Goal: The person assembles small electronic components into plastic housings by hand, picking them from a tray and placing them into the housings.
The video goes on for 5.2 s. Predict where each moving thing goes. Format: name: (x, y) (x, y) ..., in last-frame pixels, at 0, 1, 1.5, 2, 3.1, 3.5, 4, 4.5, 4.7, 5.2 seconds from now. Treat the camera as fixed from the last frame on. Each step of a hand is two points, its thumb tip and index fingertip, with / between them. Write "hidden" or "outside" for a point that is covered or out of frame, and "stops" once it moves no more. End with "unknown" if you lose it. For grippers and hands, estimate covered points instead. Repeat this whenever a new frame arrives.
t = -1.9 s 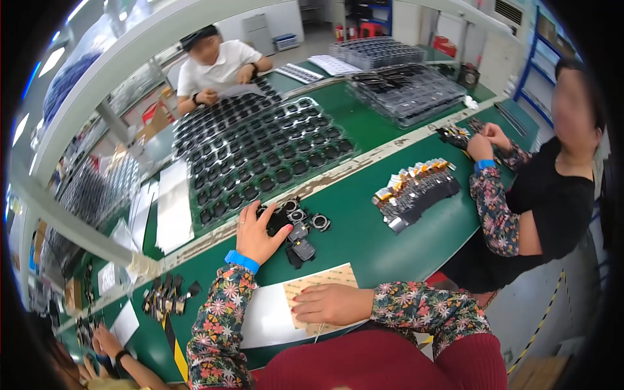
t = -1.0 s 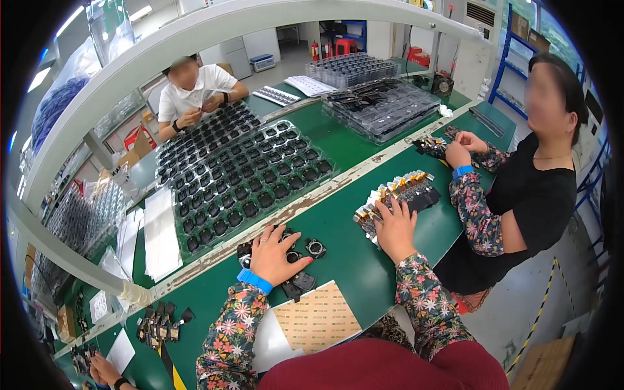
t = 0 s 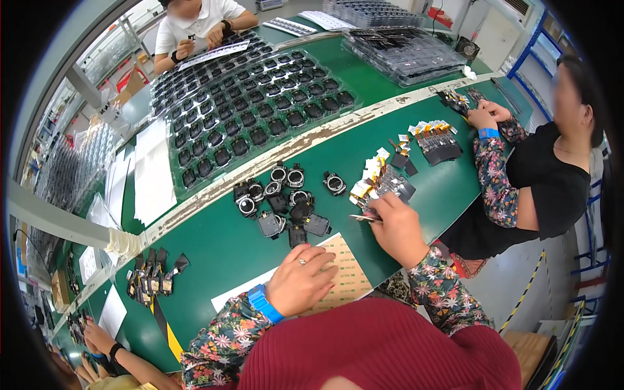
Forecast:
metal tweezers: (364, 218) (395, 191) (407, 179) (432, 160) (371, 207) (339, 229) (326, 218) (327, 234) (308, 241) (305, 267)
bunch of flex cables: (380, 183) (377, 196) stops
black plastic housing: (334, 183) (334, 183) (334, 183) (334, 183) (334, 183) (335, 187) (274, 215) (264, 247) (261, 253) (270, 243)
flex cable with black tab: hidden hidden hidden (405, 158) (367, 217) (346, 245) (329, 232) (296, 231) (292, 240) (286, 238)
left hand: (330, 284)/(336, 271) (328, 285)/(335, 269) (327, 285)/(336, 268) (328, 281)/(335, 266) (307, 256)/(306, 242) (331, 197)/(342, 181) (265, 198)/(286, 206) (270, 246)/(278, 227) (271, 249)/(275, 227) (271, 250)/(274, 234)
right hand: (376, 217)/(374, 207) (404, 172)/(410, 167) (406, 178)/(410, 175) (415, 164)/(414, 163) (317, 257)/(317, 251) (349, 249)/(346, 227) (334, 227)/(321, 200) (307, 234)/(291, 217) (308, 242)/(288, 225) (305, 252)/(278, 241)

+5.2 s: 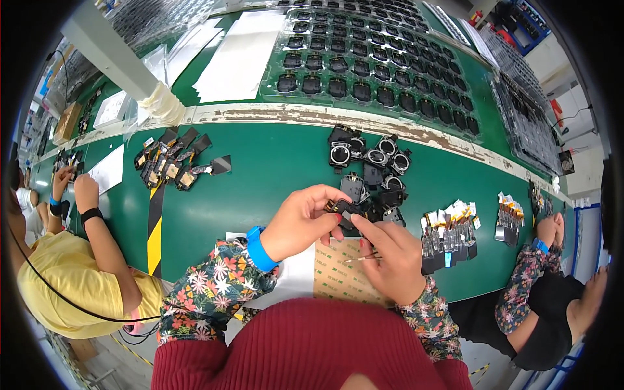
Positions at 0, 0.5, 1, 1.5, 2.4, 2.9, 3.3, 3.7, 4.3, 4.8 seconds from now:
metal tweezers: (364, 257) (349, 256) (345, 257) (344, 260) (344, 260) (396, 246) (419, 204) (426, 235) (425, 209) (419, 196)
black plastic housing: (348, 213) (344, 216) (342, 216) (341, 218) (342, 219) (351, 248) (342, 223) (370, 246) stops
flex cable with black tab: (365, 216) (360, 219) (364, 222) (363, 223) (365, 234) (374, 266) (365, 238) (384, 270) (381, 265) (382, 258)
left hand: (337, 216)/(349, 201) (335, 222)/(349, 206) (335, 223)/(344, 212) (335, 223)/(338, 215) (334, 229)/(341, 216) (350, 253)/(352, 245) (333, 228)/(341, 220) (362, 252)/(370, 245) (357, 247)/(366, 243) (358, 245)/(364, 240)
right hand: (369, 241)/(359, 217) (369, 246)/(353, 222) (367, 252)/(351, 224) (365, 255)/(350, 226) (367, 257)/(350, 227) (397, 249)/(389, 241) (401, 220)/(398, 215) (422, 220)/(412, 236) (404, 215)/(410, 211) (400, 206)/(407, 204)

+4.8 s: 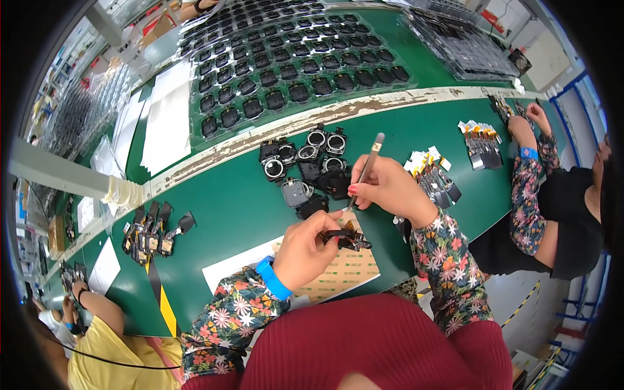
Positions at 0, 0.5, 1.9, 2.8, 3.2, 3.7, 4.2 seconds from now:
metal tweezers: (367, 170) (367, 168) (371, 206) (334, 200) (336, 203) (318, 273) (318, 275)
black plastic housing: (339, 237) (337, 237) (318, 207) (324, 212) (275, 196) (177, 239) hidden
flex cable with black tab: (359, 243) (358, 244) (338, 206) (351, 207) (305, 185) (200, 225) hidden
tan adhesive square: (348, 214) (349, 217) (323, 211) (294, 201) (281, 197) hidden hidden
left hand: (331, 240)/(333, 234) (334, 241)/(332, 234) (321, 209)/(315, 206) (325, 217)/(329, 202) (283, 198)/(277, 188) (186, 240)/(179, 231) (197, 221)/(187, 206)
right hand: (353, 187)/(358, 183) (353, 188)/(357, 186) (351, 210)/(349, 196) (337, 211)/(340, 197) (345, 211)/(342, 200) (329, 262)/(298, 260) (330, 258)/(303, 250)

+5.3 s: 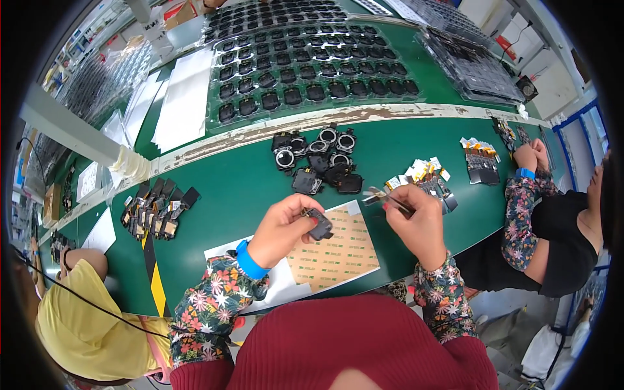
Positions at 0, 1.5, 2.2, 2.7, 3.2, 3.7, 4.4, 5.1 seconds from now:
metal tweezers: (392, 202) (315, 250) (377, 210) (392, 215) (382, 179) (370, 173) (398, 163) (369, 191)
black plastic housing: (318, 224) (315, 223) (311, 221) (317, 217) (325, 234) (329, 232) (327, 219) (316, 200)
flex cable with black tab: (375, 198) (335, 229) (334, 225) (343, 221) (352, 240) (354, 240) (353, 224) (339, 201)
tan adhesive square: hidden hidden hidden hidden (357, 217) (356, 214) (364, 191) (317, 207)
left hand: (312, 223)/(322, 209) (313, 227)/(314, 220) (305, 223)/(304, 217) (317, 219)/(313, 213) (323, 238)/(322, 230) (326, 236)/(323, 229) (327, 223)/(323, 216) (316, 206)/(312, 200)
right hand: (391, 207)/(393, 200) (344, 244)/(326, 224) (372, 219)/(369, 210) (380, 229)/(375, 224) (370, 194)/(369, 189) (361, 188)/(358, 186) (398, 157)/(393, 154) (350, 195)/(351, 187)

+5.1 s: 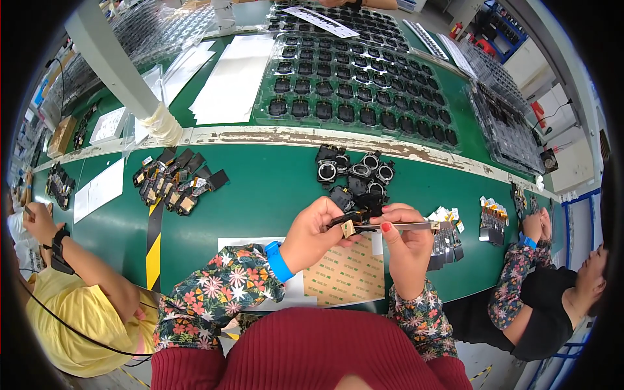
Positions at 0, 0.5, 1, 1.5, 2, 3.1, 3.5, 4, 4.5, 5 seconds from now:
metal tweezers: (400, 226) (403, 235) (403, 256) hidden hidden (358, 262) (348, 261) (322, 255) (329, 258) (336, 259)
black plastic housing: (345, 220) (344, 225) (342, 225) (359, 226) (362, 231) (258, 174) (199, 203) hidden hidden hidden
flex cable with black tab: (367, 227) (365, 230) (362, 223) (381, 227) (383, 235) (284, 175) (230, 202) hidden hidden hidden
black plastic housing: (341, 197) (341, 197) (341, 197) (341, 197) (341, 197) (341, 197) (341, 197) (341, 197) (342, 205) (322, 197)
tan adhesive square: (348, 228) (349, 231) hidden hidden hidden (258, 177) hidden hidden hidden hidden
left hand: (343, 226)/(342, 220) (346, 230)/(344, 223) (348, 228)/(343, 220) (357, 232)/(351, 225) (356, 236)/(355, 229) (265, 176)/(264, 158) (201, 203)/(197, 193) (191, 192)/(180, 173) (332, 201)/(328, 186) (326, 199)/(330, 173)
right hand: (383, 225)/(385, 218) (378, 232)/(377, 225) (380, 238)/(380, 229) (373, 229)/(375, 218) (374, 232)/(377, 224) (350, 246)/(354, 238) (340, 251)/(343, 247) (334, 257)/(331, 244) (342, 259)/(338, 252) (344, 250)/(335, 238)

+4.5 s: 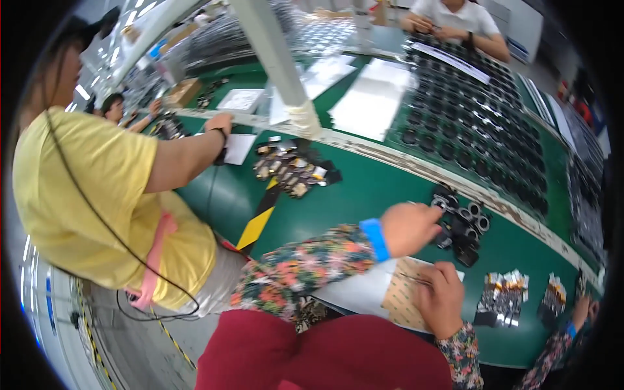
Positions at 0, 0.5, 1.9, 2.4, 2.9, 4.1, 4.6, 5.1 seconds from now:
metal tweezers: (413, 279) (421, 280) (499, 295) (492, 252) (468, 250) (424, 276) hidden hidden
black plastic housing: (441, 236) (426, 223) (437, 264) (450, 259) (432, 252) (431, 253) (441, 254) (443, 249)
flex cable with black tab: hidden hidden hidden (478, 244) (452, 249) (443, 265) hidden hidden
left hand: (433, 231)/(434, 216) (429, 227)/(438, 205) (438, 266)/(440, 256) (443, 260)/(450, 255) (428, 246)/(437, 246) (428, 258)/(432, 252) (436, 254)/(442, 251) (444, 242)/(446, 241)
right hand: (423, 284)/(423, 275) (429, 275)/(427, 261) (496, 293)/(505, 285) (495, 257)/(496, 245) (457, 259)/(459, 248) (443, 281)/(435, 262) (443, 276)/(437, 260) (447, 272)/(441, 259)

